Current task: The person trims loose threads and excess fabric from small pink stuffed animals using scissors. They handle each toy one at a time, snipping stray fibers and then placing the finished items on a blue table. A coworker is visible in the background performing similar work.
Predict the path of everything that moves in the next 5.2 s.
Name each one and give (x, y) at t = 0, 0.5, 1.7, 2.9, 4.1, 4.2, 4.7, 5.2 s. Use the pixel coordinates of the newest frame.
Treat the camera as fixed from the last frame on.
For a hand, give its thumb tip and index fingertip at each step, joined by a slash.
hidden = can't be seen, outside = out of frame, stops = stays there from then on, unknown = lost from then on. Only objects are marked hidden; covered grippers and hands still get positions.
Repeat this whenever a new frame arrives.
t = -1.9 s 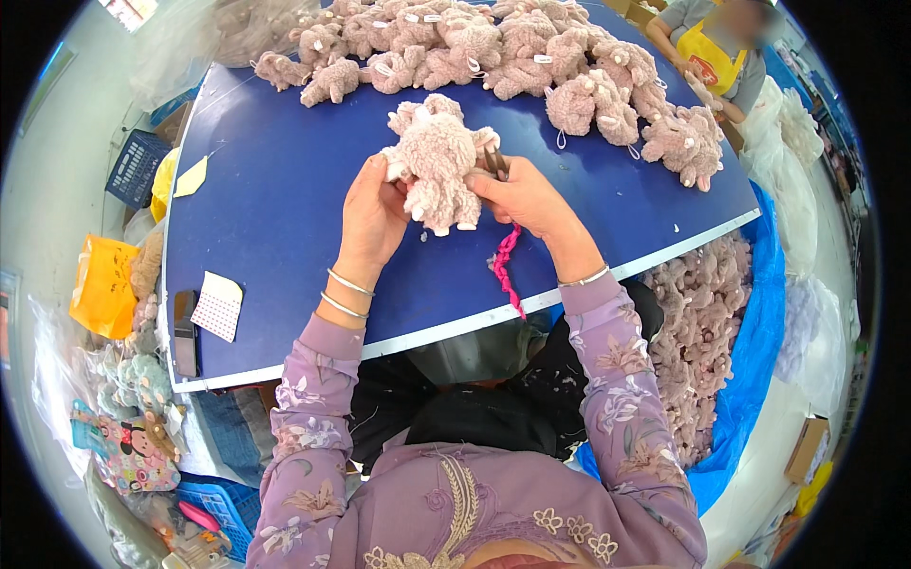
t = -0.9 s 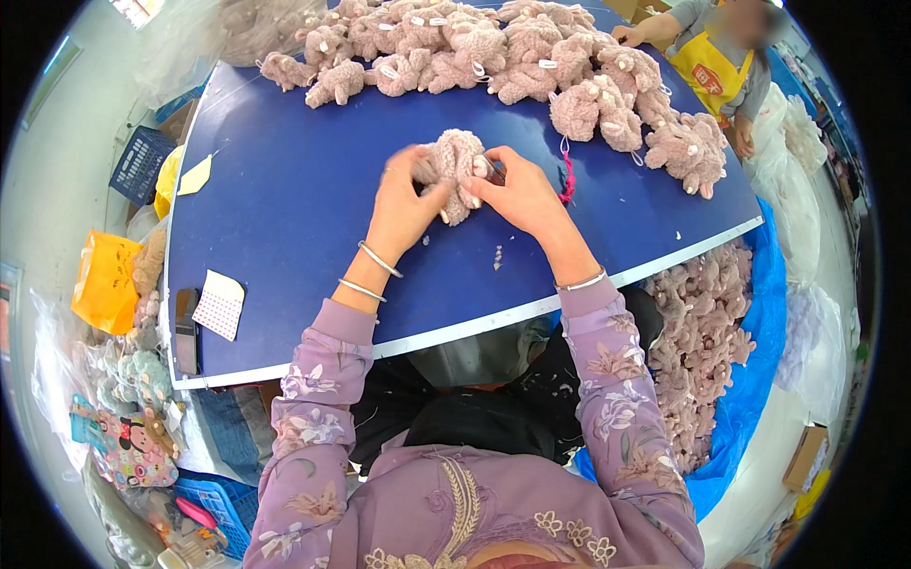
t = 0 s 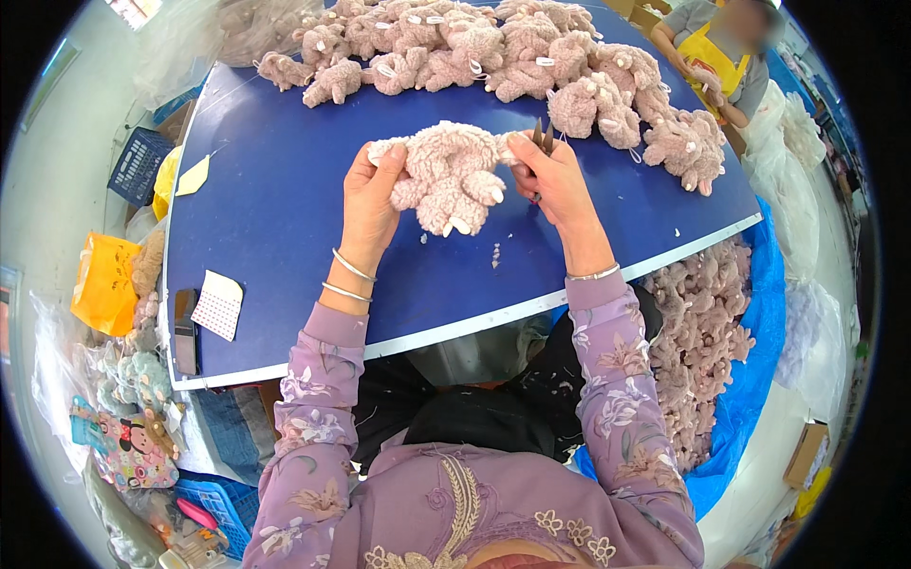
thread snips with pink cord: (542, 141) (525, 157) (518, 156) (486, 188) (456, 203) (451, 206) (491, 185) (525, 169)
pink plush bunny: (447, 174) (473, 185) (465, 202) (410, 164) (387, 154) (386, 154) (671, 123) hidden
left hand: (398, 148)/(402, 147) (356, 146)/(407, 154) (467, 204)/(478, 188) (428, 157)/(431, 153) (404, 151)/(399, 138) (401, 151)/(393, 132) (575, 196)/(585, 151) (263, 61)/(262, 62)
right hand: (514, 137)/(513, 158) (486, 175)/(482, 164) (484, 162)/(484, 166) (455, 188)/(457, 185) (434, 200)/(458, 202) (430, 204)/(454, 204) (448, 194)/(453, 206) (500, 171)/(503, 177)

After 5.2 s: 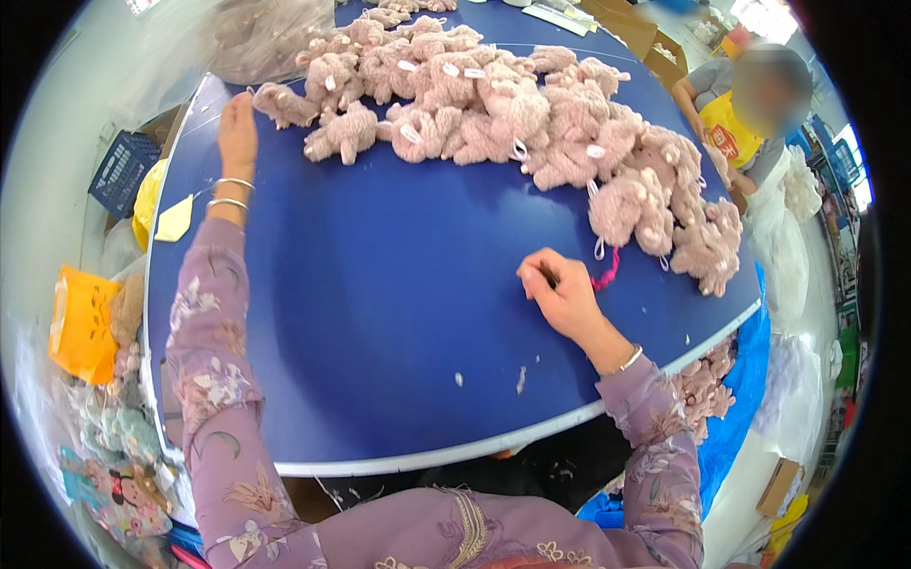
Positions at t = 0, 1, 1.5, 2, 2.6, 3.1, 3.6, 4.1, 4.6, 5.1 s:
thread snips with pink cord: (548, 275) (536, 277) (566, 272) (599, 267) (565, 278) (564, 275) (531, 256) (527, 266) (699, 284) (519, 276)
pink plush bunny: (420, 131) (516, 241) (572, 299) (529, 323) (492, 320) (500, 330) (448, 321) (434, 311) (729, 231) hidden
pink plush bunny: (343, 132) (437, 275) (501, 393) (501, 393) (501, 393) (501, 393) (501, 393) (501, 393) (501, 393) (458, 304)
pink plush bunny: hidden (438, 200) (455, 219) stops
pink plush bunny: hidden (504, 168) (531, 202) stops
left hand: (254, 94)/(252, 93) (475, 143)/(462, 123) (397, 183)/(398, 157) (481, 332)/(465, 266) (448, 307)/(439, 292) (469, 324)/(459, 296) (428, 290)/(428, 260) (402, 274)/(409, 254) (412, 284)/(424, 259) (460, 328)/(458, 295)
right hand: (522, 276)/(523, 280) (516, 271)/(519, 273) (543, 288)/(578, 242) (559, 281)/(556, 238) (527, 286)/(517, 267) (532, 270)/(515, 277) (494, 257)/(487, 268) (494, 267)/(483, 272) (703, 258)/(685, 244) (500, 290)/(490, 268)

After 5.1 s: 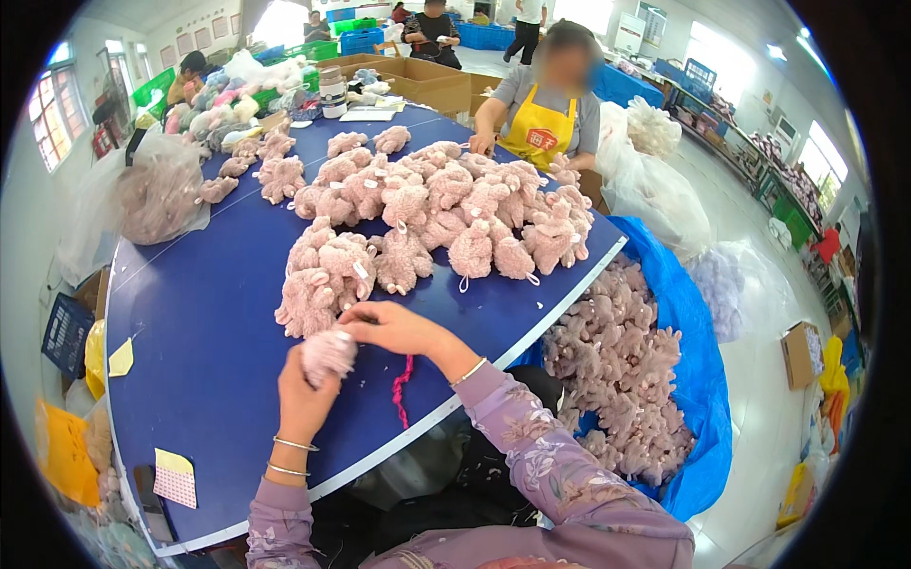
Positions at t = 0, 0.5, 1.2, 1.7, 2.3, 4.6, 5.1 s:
thread snips with pink cord: (363, 319) (359, 318) (361, 314) (362, 310) (399, 278) (400, 289) (398, 287)
pink plush bunny: (327, 356) (328, 353) (331, 351) (301, 349) (324, 333) hidden hidden
left hand: (333, 371)/(323, 347) (316, 359)/(310, 340) (306, 354)/(308, 350) (249, 345)/(251, 332) (260, 338)/(264, 326) unknown
right hand: (349, 332)/(343, 322) (340, 333)/(341, 335) (343, 330)/(338, 323) (343, 332)/(340, 323) (384, 284)/(380, 282) (389, 299)/(393, 306) (386, 297)/(391, 304)

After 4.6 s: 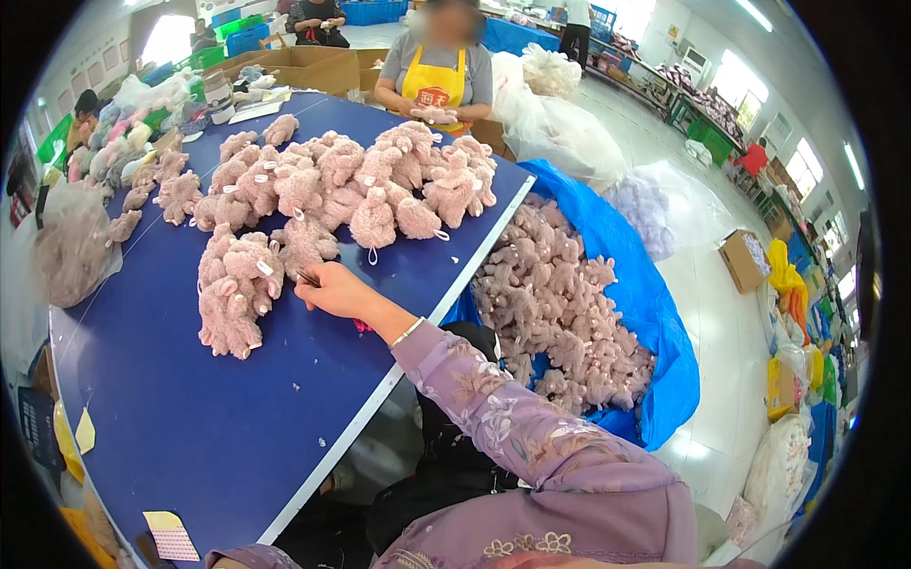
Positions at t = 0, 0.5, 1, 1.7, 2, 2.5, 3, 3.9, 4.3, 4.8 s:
thread snips with pink cord: (309, 279) (307, 277) (312, 277) (302, 277) (293, 290) (290, 300) (279, 321) (322, 267) (316, 268) (301, 297)
pink plush bunny: (229, 316) (229, 316) (229, 316) (229, 316) (236, 318) (233, 318) (257, 349) (279, 315) (272, 334) (263, 336)
right hand: (300, 292)/(307, 298) (298, 291)/(304, 296) (304, 290)/(311, 295) (289, 283)/(287, 299) (282, 298)/(287, 302) (282, 312)/(287, 317) (267, 345)/(261, 323) (297, 286)/(289, 277) (293, 284)/(287, 285) (282, 312)/(280, 300)

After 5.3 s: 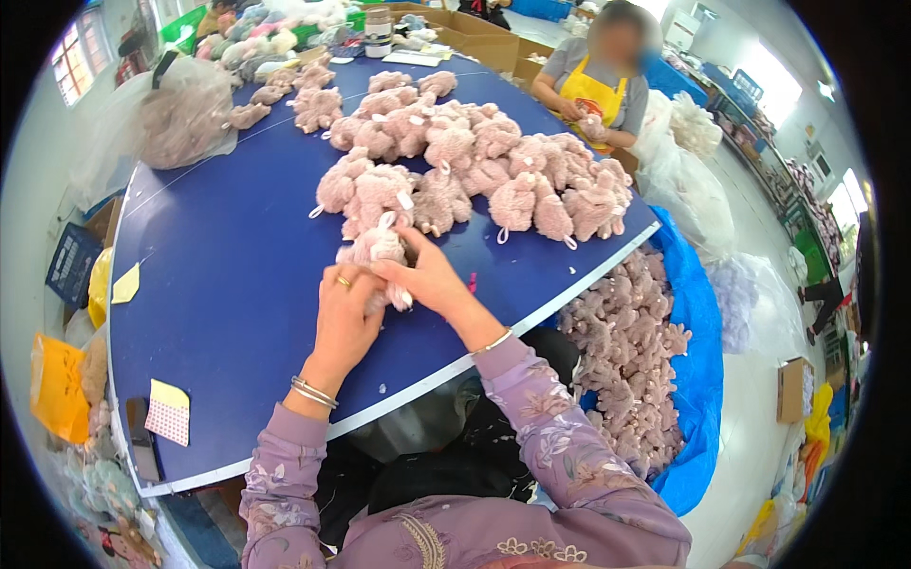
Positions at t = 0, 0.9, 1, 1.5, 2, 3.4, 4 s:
thread snips with pink cord: (408, 252) (445, 227) (443, 228) (439, 230) hidden (552, 217) (440, 210)
pink plush bunny: (377, 263) (378, 268) (375, 269) (389, 273) (678, 246) hidden hidden
pink plush bunny: (382, 195) (382, 195) (382, 195) (382, 195) (383, 202) (602, 156) hidden
pink plush bunny: (354, 166) (354, 166) (354, 166) (354, 166) (354, 166) (354, 166) (362, 221)
left hand: (376, 298)/(378, 281) (325, 254)/(337, 244) (317, 253)/(331, 241) (364, 272)/(372, 267) (375, 244)/(355, 215) (351, 233)/(355, 230) (361, 236)/(362, 222)
right hand: (384, 257)/(385, 236) (419, 231)/(411, 233) (418, 233)/(408, 232) (420, 231)/(409, 233) (496, 185)/(480, 193) (551, 190)/(509, 175) (421, 212)/(411, 204)

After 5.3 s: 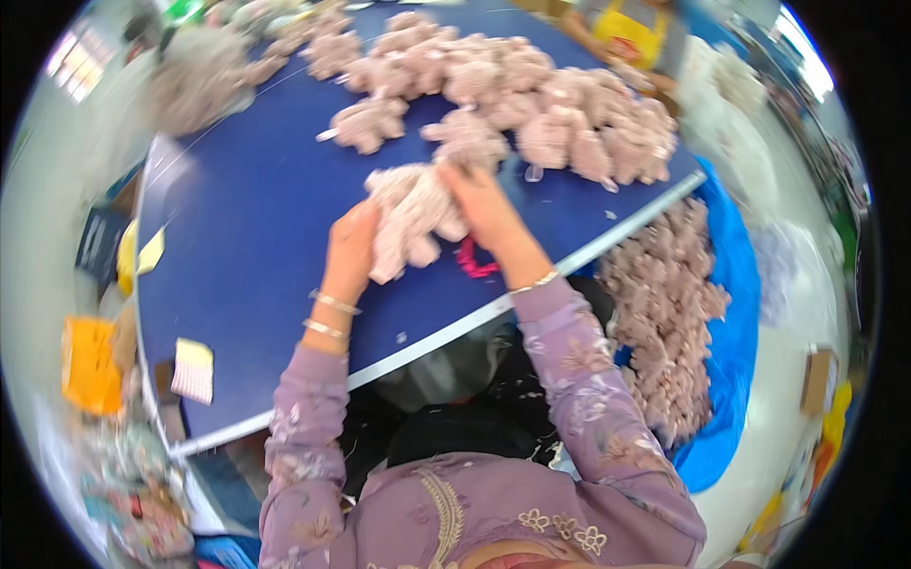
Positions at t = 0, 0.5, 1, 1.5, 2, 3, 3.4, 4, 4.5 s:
thread snips with pink cord: (464, 169) (448, 185) (429, 203) (418, 200) (407, 197) (424, 204) (430, 196) (442, 177) hidden
pink plush bunny: (413, 213) (391, 208) (363, 224) (705, 179) hidden hidden hidden hidden hidden
pink plush bunny: (467, 139) (467, 139) (467, 139) (467, 139) (370, 191) (363, 215) (365, 215) (392, 196) (517, 99)
left hand: (370, 211)/(387, 218) (362, 203)/(380, 205) (311, 200)/(336, 198) (334, 200)/(358, 203) (350, 207)/(357, 193) (313, 205)/(340, 197) (305, 206)/(348, 200) (359, 196)/(381, 195) (377, 204)/(386, 200)
right hand: (439, 164)/(423, 169) (420, 196)/(422, 203) (411, 214)/(416, 231) (480, 151)/(490, 136) (399, 219)/(388, 180) (402, 224)/(399, 221) (407, 212)/(405, 210) (409, 188)/(407, 185) (535, 118)/(508, 109)

